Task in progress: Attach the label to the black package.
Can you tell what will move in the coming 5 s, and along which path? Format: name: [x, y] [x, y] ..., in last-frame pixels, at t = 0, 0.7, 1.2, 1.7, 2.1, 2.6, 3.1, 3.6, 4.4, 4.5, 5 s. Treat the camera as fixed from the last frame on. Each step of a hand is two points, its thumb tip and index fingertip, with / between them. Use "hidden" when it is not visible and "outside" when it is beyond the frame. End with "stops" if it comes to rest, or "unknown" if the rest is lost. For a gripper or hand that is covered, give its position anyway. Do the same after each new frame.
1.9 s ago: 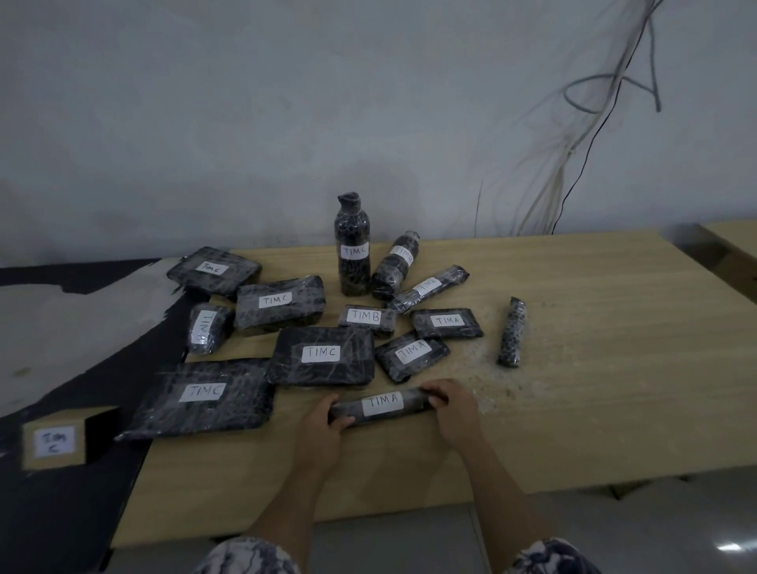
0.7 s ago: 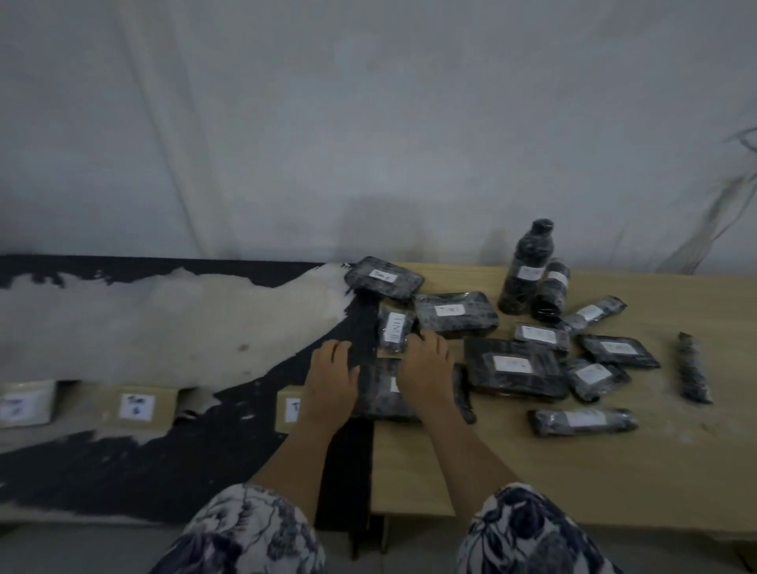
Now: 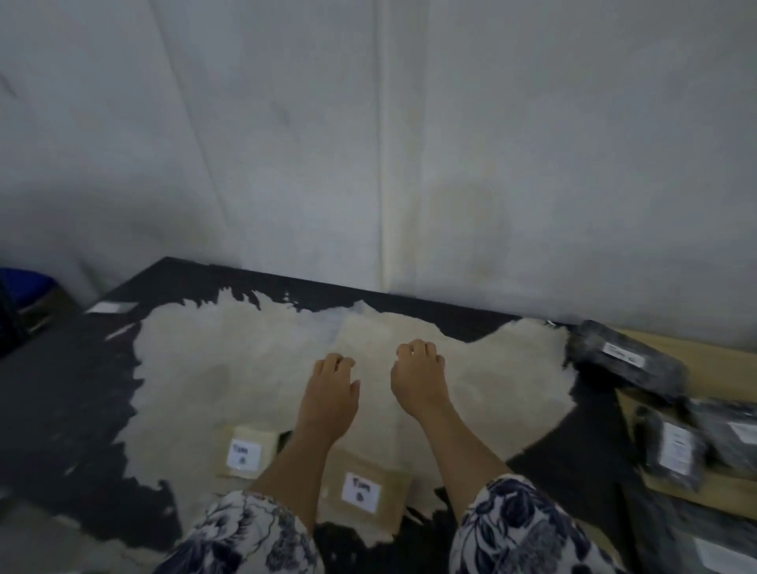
white TIM B label with clear tape: [111, 308] [111, 308] [111, 308] [110, 305] [116, 306] [113, 305] [147, 291] [176, 301] [320, 350] [343, 354] [415, 395]
left hand: [357, 369]/[351, 350] [175, 332]/[177, 323] [101, 310]/[108, 298] [102, 293]/[104, 304] [94, 305]/[95, 294] [95, 293]/[111, 298] [130, 268]/[135, 273] [155, 281]/[163, 280] [292, 342]/[294, 335] [315, 347]/[317, 341] [383, 388]/[384, 385]
right hand: [404, 357]/[401, 352] [211, 324]/[216, 323] [138, 318]/[147, 319] [137, 316]/[147, 318] [131, 314]/[144, 313] [133, 318]/[148, 313] [129, 272]/[160, 276] [157, 307]/[158, 302] [327, 348]/[317, 343] [352, 352]/[343, 346] [438, 394]/[438, 392]

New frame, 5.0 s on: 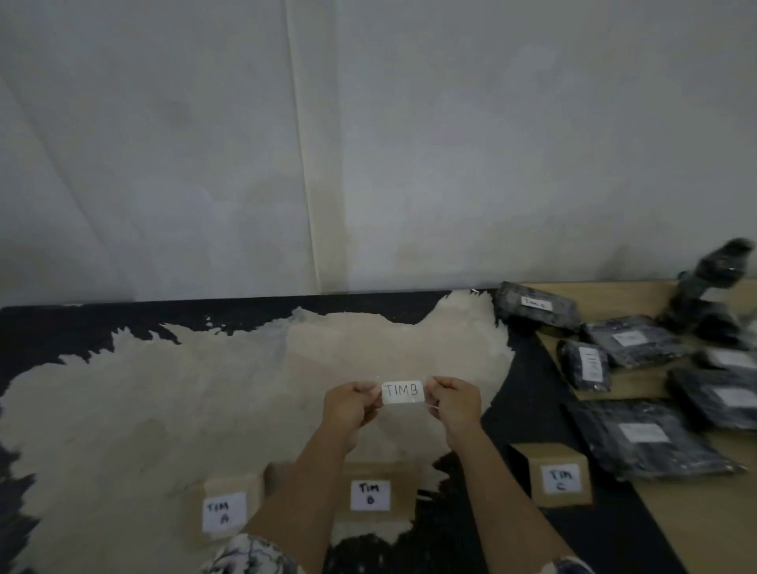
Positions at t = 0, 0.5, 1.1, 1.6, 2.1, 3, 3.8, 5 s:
white TIM B label with clear tape: [402, 392] [541, 444] outside outside outside outside outside outside
left hand: [377, 393]/[378, 390] [501, 435]/[504, 431] [755, 417]/[752, 411] outside outside outside outside outside
right hand: [430, 384]/[427, 382] [564, 431]/[559, 431] outside outside outside outside outside outside

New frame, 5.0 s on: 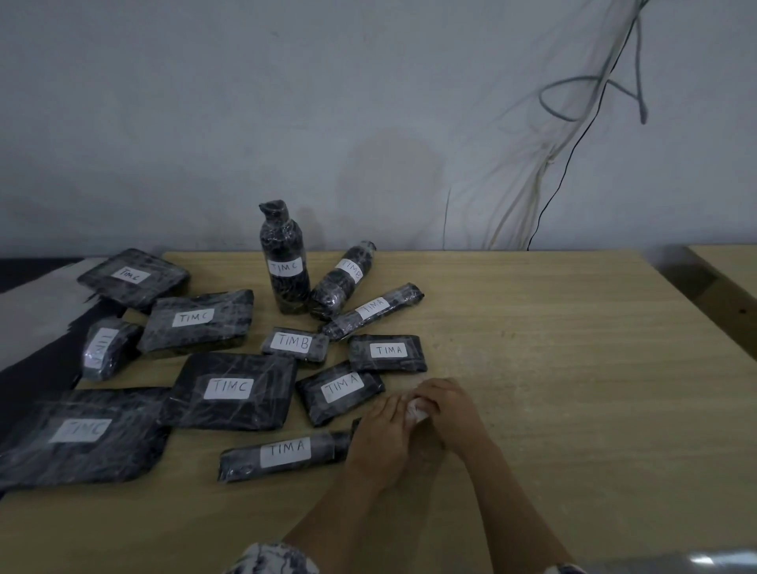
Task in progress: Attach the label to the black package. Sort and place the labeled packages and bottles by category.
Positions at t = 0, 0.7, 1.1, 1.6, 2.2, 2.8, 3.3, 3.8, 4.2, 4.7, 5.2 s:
white TIM B label with clear tape: [415, 411] [412, 411] [412, 410] [408, 412] [413, 411] [413, 412] [414, 410] [417, 414] [398, 382] [332, 374] [232, 422]
slim black wrapped package: [412, 414] [409, 416] [402, 416] [399, 418] [402, 417] [402, 418] [402, 417] [399, 419] [378, 380] [311, 369] [206, 416]
flat black rectangular package labeled TIM C: [229, 391] [229, 391] [229, 391] [229, 391] [229, 391] [229, 391] [229, 391] [239, 389] [239, 393] [199, 369] [3, 430]
left hand: [413, 410]/[409, 404] [399, 424]/[401, 384] [395, 422]/[384, 387] [389, 411]/[381, 402] [390, 417]/[380, 405] [393, 421]/[378, 401] [371, 422]/[381, 398] [247, 379]/[205, 367] [249, 384]/[175, 395] [165, 357]/[141, 373] outside
right hand: [421, 399]/[412, 394] [427, 406]/[416, 383] [429, 402]/[418, 380] [421, 392]/[419, 388] [422, 409]/[424, 387] [440, 407]/[430, 388] [441, 401]/[427, 386] [431, 408]/[426, 390] [411, 390]/[412, 372] [340, 397]/[348, 373] [229, 463]/[243, 432]

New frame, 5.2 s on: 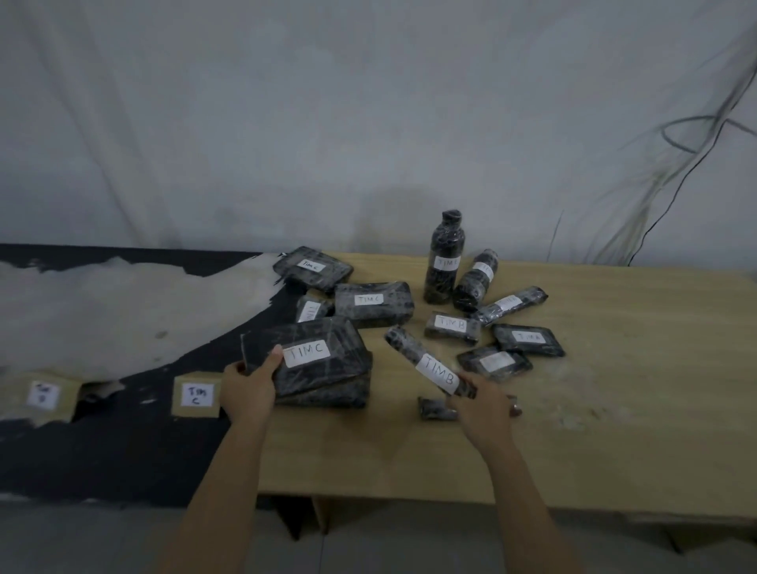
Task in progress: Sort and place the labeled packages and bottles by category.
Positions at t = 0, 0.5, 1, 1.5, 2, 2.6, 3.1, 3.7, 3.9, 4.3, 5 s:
white TIM B label with clear tape: [438, 373] [303, 346] [235, 325] [130, 318] [77, 348] [68, 348] stops
slim black wrapped package: [428, 363] [299, 339] [233, 321] [137, 320] [85, 351] [73, 350] stops
flat black rectangular package labeled TIM C: [306, 355] [190, 337] [191, 336] [180, 338] [188, 339] [193, 340] [190, 341] [203, 344] stops
small black package labeled TIM B: [312, 309] [312, 309] [312, 309] [312, 309] [312, 309] [312, 309] [312, 309] [308, 317] [288, 303] [223, 286] [103, 316]
left hand: [276, 343]/[250, 358] [160, 321]/[156, 338] [167, 320]/[169, 335] [92, 313]/[92, 300] [22, 337]/[29, 333] [70, 383]/[93, 379] [170, 339]/[170, 334] [254, 319]/[257, 314] [251, 287]/[248, 275] [207, 278]/[209, 268] [78, 314]/[69, 322]
right hand: [447, 399]/[450, 379] [306, 369]/[312, 348] [234, 339]/[247, 322] [150, 328]/[177, 296] [186, 341]/[210, 325] [195, 341]/[225, 327] [230, 330]/[258, 327] [295, 325]/[317, 328] [282, 314]/[300, 307] [221, 288]/[236, 267] [200, 333]/[210, 323]

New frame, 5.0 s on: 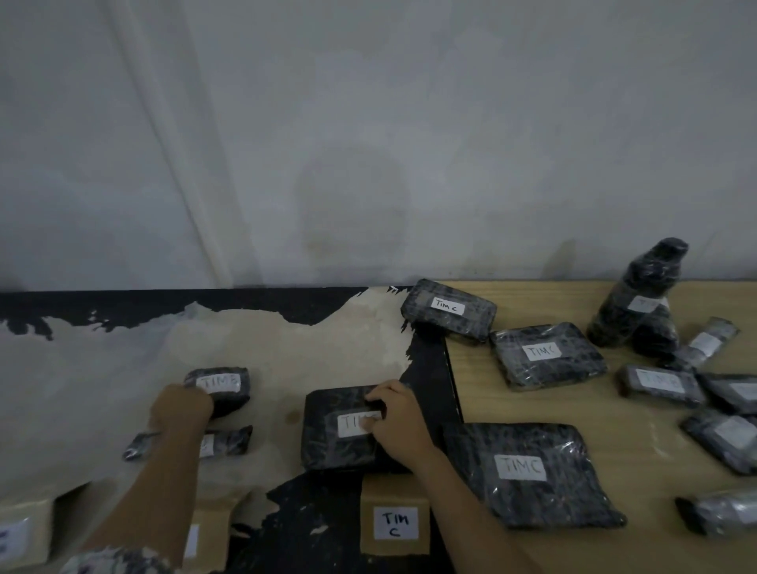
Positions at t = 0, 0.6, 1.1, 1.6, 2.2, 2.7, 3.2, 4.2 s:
black box-shaped package with small TIM C label: [448, 310] [448, 310] [448, 307] [351, 325] [318, 344] [318, 344] [318, 344] hidden
thick black wrapped package labeled TIM C: [546, 355] [545, 356] [548, 350] [429, 320] [374, 355] [370, 331] stops
large flat black package labeled TIM C: [524, 473] [524, 473] [524, 473] [524, 473] [524, 473] [518, 470] [524, 438] [361, 360]
left hand: [192, 393]/[178, 403] [402, 313]/[373, 307] [435, 313]/[408, 310] [324, 332]/[314, 339] [366, 344]/[352, 333] [499, 478]/[470, 443] [506, 436]/[455, 406] [396, 339]/[377, 322]
right hand: [362, 413]/[365, 396] [535, 357]/[578, 388] [529, 355]/[559, 375] [430, 330]/[453, 326] [434, 371]/[441, 368] [538, 464]/[595, 475] [547, 430]/[582, 455] [460, 366]/[470, 362]

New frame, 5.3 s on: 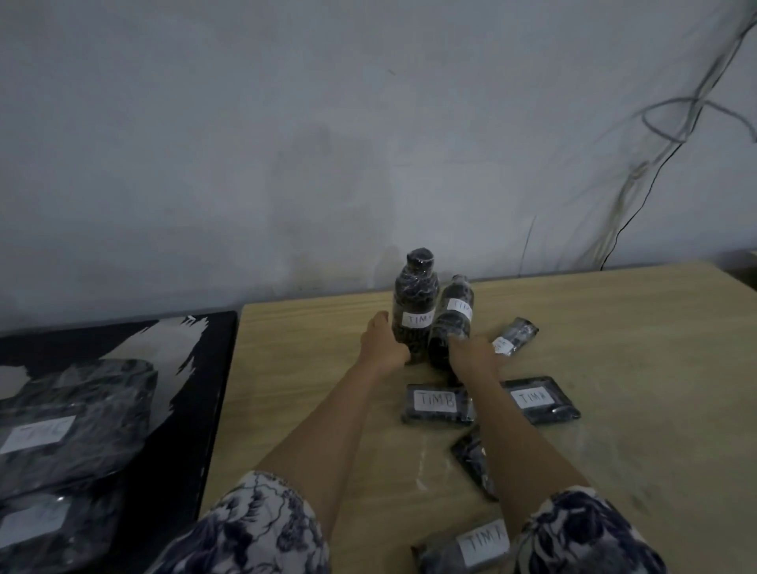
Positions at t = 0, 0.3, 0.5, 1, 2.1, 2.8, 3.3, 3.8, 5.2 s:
black wrapped bottle labeled TIM C: [415, 305] [415, 305] [412, 305] [355, 302] [70, 298] [54, 312] [67, 309] stops
black wrapped bottle labeled TIM B: [452, 320] [455, 314] [455, 317] [432, 312] [254, 336] [194, 296] outside outside outside
left hand: [410, 353]/[384, 313] [437, 328]/[405, 304] [424, 325]/[402, 303] [370, 313]/[355, 304] [59, 311]/[44, 293] outside outside outside outside
right hand: [447, 331]/[464, 347] [432, 339]/[454, 348] [441, 325]/[469, 348] [415, 331]/[439, 343] [213, 388]/[239, 379] [147, 369]/[197, 347] outside outside outside

